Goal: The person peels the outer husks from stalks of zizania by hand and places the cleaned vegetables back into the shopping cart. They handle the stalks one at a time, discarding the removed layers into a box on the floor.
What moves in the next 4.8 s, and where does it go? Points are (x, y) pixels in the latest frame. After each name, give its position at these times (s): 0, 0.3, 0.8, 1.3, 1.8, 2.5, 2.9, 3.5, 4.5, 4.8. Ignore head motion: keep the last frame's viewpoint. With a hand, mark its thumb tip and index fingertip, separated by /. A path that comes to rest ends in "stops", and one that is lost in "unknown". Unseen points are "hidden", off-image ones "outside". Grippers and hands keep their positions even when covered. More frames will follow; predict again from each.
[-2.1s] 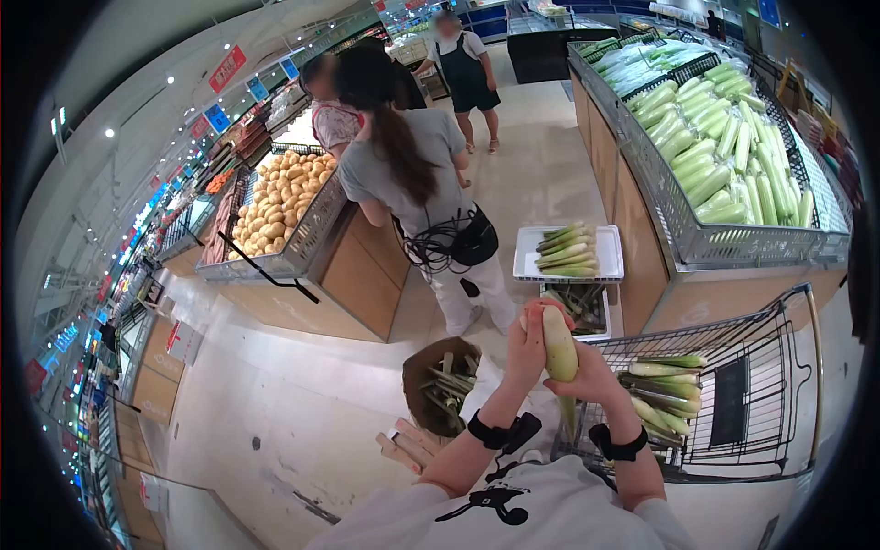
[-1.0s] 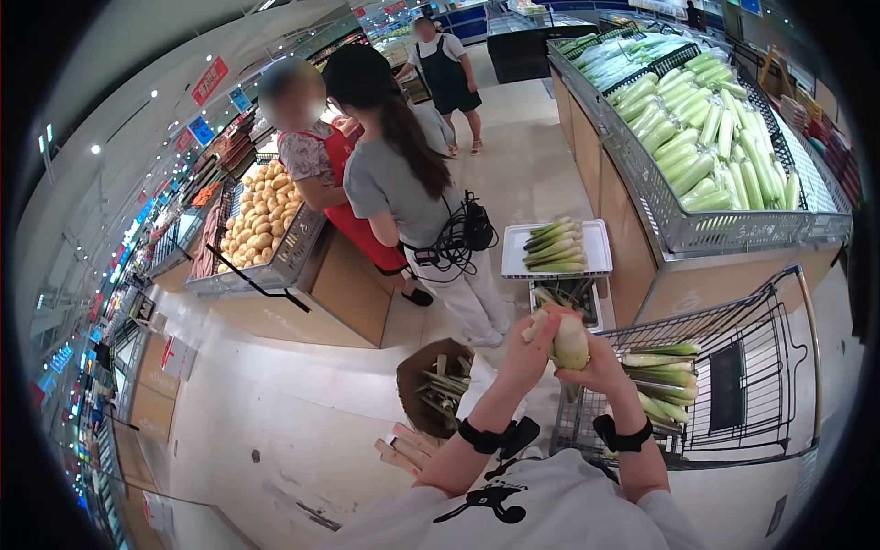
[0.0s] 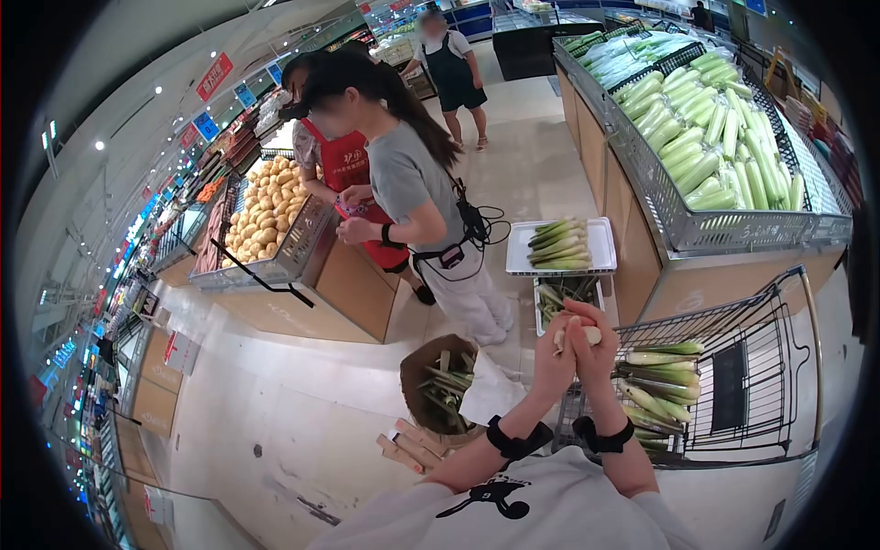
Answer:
pale green zizania stalk: (588, 337) (605, 339) (606, 352) (619, 338) (595, 330) (593, 354) (626, 341) (679, 388) (588, 347) (590, 352)
small pale husk strip: hidden hidden hidden hidden hidden (570, 324) (581, 334) (440, 383) hidden hidden
left hand: (575, 324)/(586, 322) (591, 329)/(598, 324) (596, 334)/(603, 329) (600, 337)/(607, 324) (588, 319)/(583, 312) (587, 313)/(591, 308) (595, 314)/(595, 310) (434, 356)/(430, 351) (584, 348)/(582, 343) (582, 345)/(577, 352)
right hand: (576, 325)/(582, 299) (595, 330)/(606, 295) (593, 341)/(611, 297) (618, 328)/(608, 312) (584, 326)/(587, 305) (612, 324)/(616, 292) (648, 317)/(642, 317) (753, 378)/(744, 383) (622, 374)/(618, 376) (634, 375)/(630, 375)

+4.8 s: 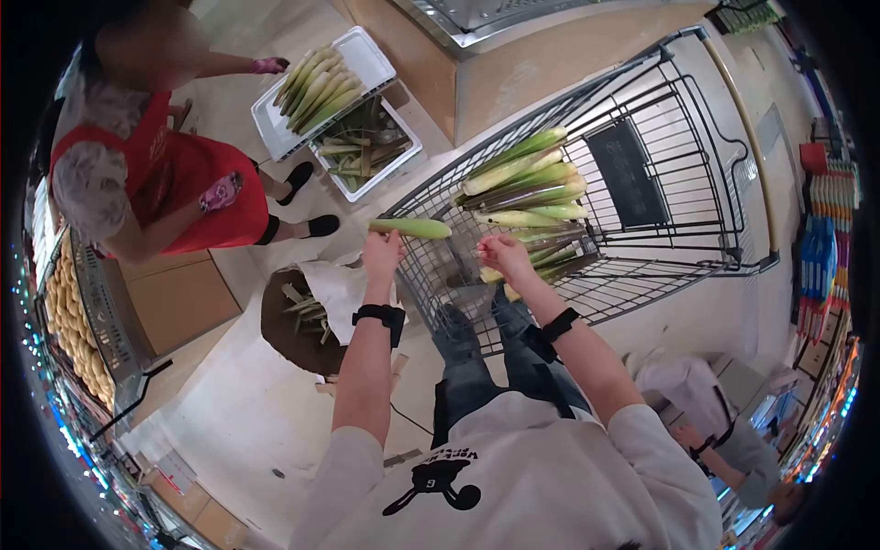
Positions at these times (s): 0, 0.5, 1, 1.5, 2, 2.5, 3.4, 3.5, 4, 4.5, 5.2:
thick yellow-green zizania stalk: (533, 243) (533, 243) (533, 243) (533, 243) (533, 243) (533, 243) (556, 270) (551, 271) (499, 284) (475, 255) (488, 260)
left hand: (395, 229)/(394, 239) (383, 257)/(386, 255) (497, 318)/(495, 314) (581, 301)/(579, 300) (610, 269)/(608, 263) (612, 251)/(608, 250) (577, 301)/(565, 241) (599, 315)/(563, 236) (575, 425)/(546, 353) (502, 355)/(443, 353) (392, 377)/(344, 330)
right hand: (488, 238)/(482, 239) (450, 265)/(444, 257) (507, 325)/(514, 316) (590, 313)/(592, 307) (620, 265)/(621, 264) (631, 239)/(628, 239) (583, 292)/(586, 244) (577, 299)/(597, 244) (474, 354)/(510, 309) (463, 339)/(523, 312) (466, 356)/(455, 306)

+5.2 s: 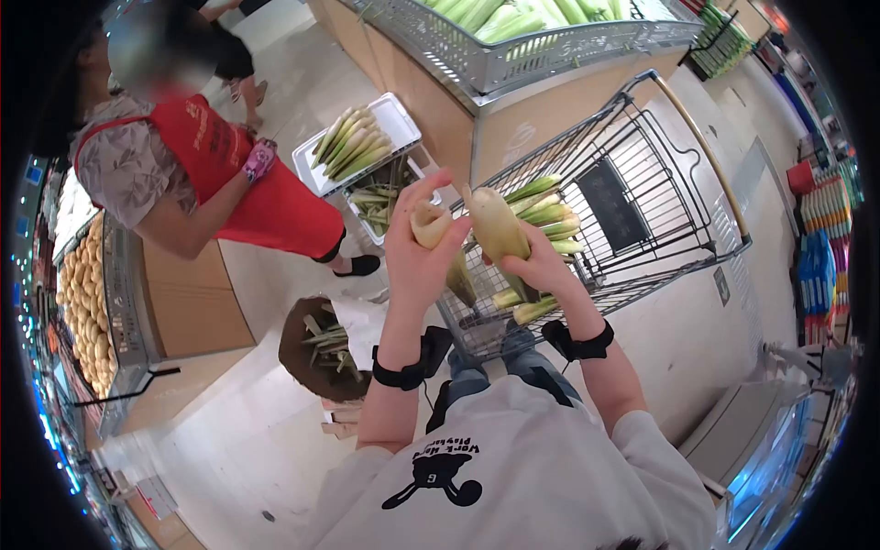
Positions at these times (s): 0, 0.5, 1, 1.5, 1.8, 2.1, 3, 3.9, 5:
thick yellow-green zizania stalk: (502, 241) (444, 270) (443, 254) (480, 266) (457, 299) (459, 343) (496, 361) (501, 365) (321, 373)
long curled husk: (443, 247) (382, 300) (289, 412) (297, 370) hidden hidden hidden hidden hidden
left hand: (456, 215)/(436, 178) (387, 298)/(371, 285) (245, 416)/(244, 415) (268, 364)/(245, 376) (306, 348)/(312, 343) (359, 352)/(332, 299) (426, 383)/(437, 358) (440, 389)/(454, 370) (279, 403)/(279, 392)
right hand: (493, 262)/(484, 229) (433, 239)/(399, 277) (465, 204)/(426, 213) (458, 240)/(432, 254) (426, 313)/(412, 286) (441, 351)/(424, 340) (513, 401)/(497, 359) (503, 399)/(495, 367) (318, 402)/(307, 381)

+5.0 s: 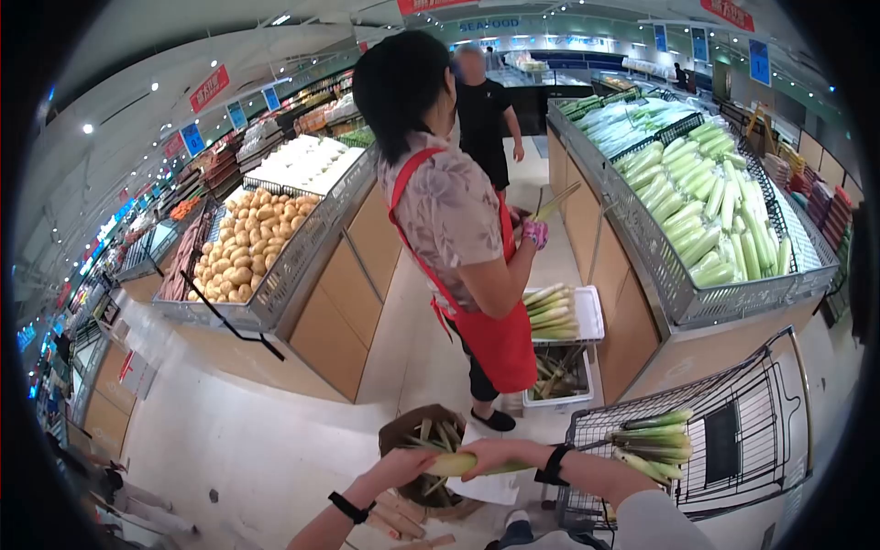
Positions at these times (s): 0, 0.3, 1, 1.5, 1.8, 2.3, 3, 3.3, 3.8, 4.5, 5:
thick yellow-green zizania stalk: (467, 465) (471, 476) (479, 464) (477, 449) (473, 443) (514, 454) (573, 442) (585, 429) (577, 431) stops
green zizania stalk: (628, 492) (628, 492) (628, 492) (628, 492) (628, 492) (628, 492) (628, 492) (628, 492) (627, 492) (649, 433) (624, 432)
thin pale green husk: hidden hidden hidden hidden (443, 407) (410, 461) hidden hidden hidden hidden hidden
left hand: (433, 462)/(436, 455) (438, 468)/(437, 464) (447, 449)/(442, 468) (436, 450)/(446, 468) (434, 454)/(440, 463) (399, 481)/(402, 486) (566, 437)/(557, 432) (594, 419)/(585, 422) (578, 428)/(566, 442) (654, 445)/(661, 410) (616, 420)/(617, 400)
right hand: (465, 481)/(459, 463) (470, 491)/(461, 474) (480, 479)/(464, 442) (464, 465)/(448, 452) (466, 471)/(455, 453) (525, 430)/(537, 408) (611, 454)/(606, 462) (641, 475)/(643, 471) (606, 502)/(606, 484) (641, 454)/(648, 422) (611, 459)/(626, 434)

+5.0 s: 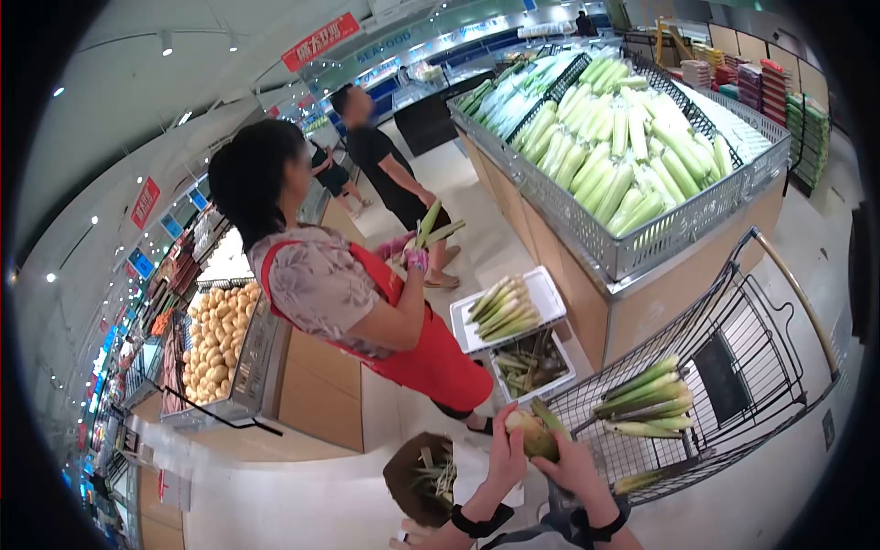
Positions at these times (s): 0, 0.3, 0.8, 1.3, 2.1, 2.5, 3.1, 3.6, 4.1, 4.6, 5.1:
green zizania stalk: (532, 436) (558, 456) (586, 406) (560, 435) (510, 501) (512, 515) (596, 498) (442, 484) (438, 407) (545, 384) (431, 360)
split green husk: hidden hidden hidden hidden hidden hidden (561, 439) (428, 511) hidden hidden hidden
left hand: (516, 427)/(514, 405) (523, 416)/(536, 403) (553, 386)/(555, 367) (565, 433)/(567, 399) (528, 422)/(545, 418) (536, 422)/(549, 422) (566, 437)/(563, 430) (386, 504)/(389, 505) (399, 522)/(400, 530) (448, 549)/(448, 549) (460, 530)/(459, 529)
right hand: (530, 464)/(547, 433) (549, 465)/(561, 441) (555, 429)/(583, 386) (544, 448)/(561, 397) (556, 450)/(558, 427) (552, 452)/(572, 429) (662, 382)/(657, 372) (633, 431)/(624, 440) (603, 444)/(601, 451) (580, 420)/(571, 430) (641, 458)/(642, 452)

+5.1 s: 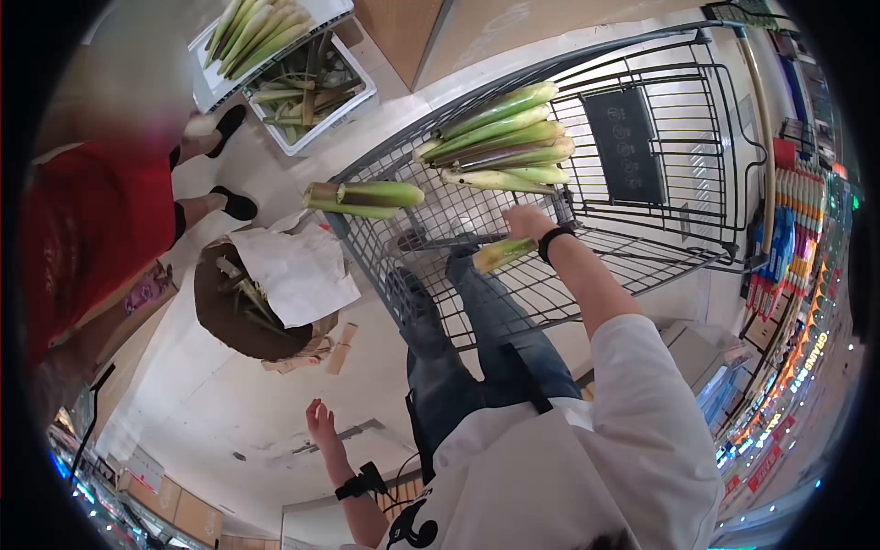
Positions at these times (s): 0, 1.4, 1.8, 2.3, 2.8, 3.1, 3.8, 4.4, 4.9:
dark-husked zizania stalk: (509, 252) (453, 281) (526, 329) (594, 280) (630, 246) (630, 255) (371, 407) (423, 433) (433, 388)
yellowish olive husk: hidden hidden hidden outside outside (209, 495) hidden hidden hidden
left hand: (319, 406)/(316, 400) (520, 508)/(481, 486) outside outside outside (177, 518)/(161, 495) outside unknown
right hand: (511, 233)/(508, 222) (445, 450)/(496, 392) outside/(587, 534) (648, 493)/(687, 437) (740, 399)/(747, 365) (732, 399)/(729, 351) outside outside outside

